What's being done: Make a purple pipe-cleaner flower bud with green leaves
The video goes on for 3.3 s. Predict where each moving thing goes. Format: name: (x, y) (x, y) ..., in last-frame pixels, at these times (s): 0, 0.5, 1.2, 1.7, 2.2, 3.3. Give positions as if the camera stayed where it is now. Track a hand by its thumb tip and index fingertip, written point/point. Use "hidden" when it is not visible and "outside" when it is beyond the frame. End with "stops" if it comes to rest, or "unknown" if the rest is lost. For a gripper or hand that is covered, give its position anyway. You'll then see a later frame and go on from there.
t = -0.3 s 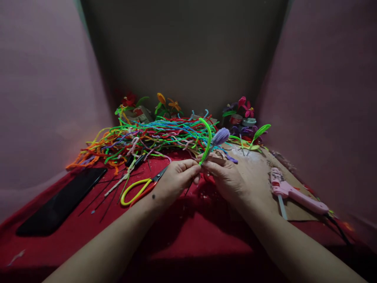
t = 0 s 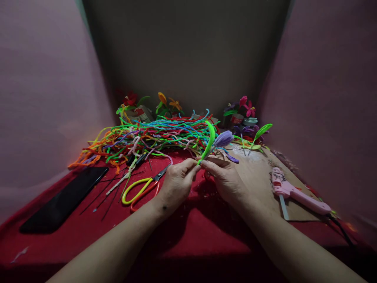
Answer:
left hand: (200, 167)/(201, 175) (207, 170)/(210, 173) (205, 168)/(202, 177) (199, 169)/(200, 173) (203, 168)/(201, 178) (206, 170)/(203, 178)

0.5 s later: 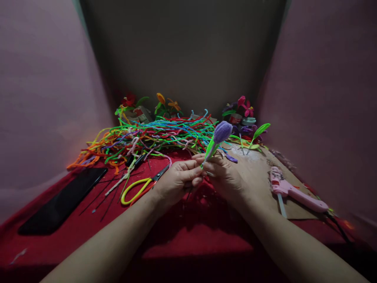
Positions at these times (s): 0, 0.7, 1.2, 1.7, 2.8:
left hand: (205, 169)/(208, 172) (203, 168)/(200, 177) (198, 169)/(198, 173) (201, 168)/(200, 178) (204, 170)/(202, 177)

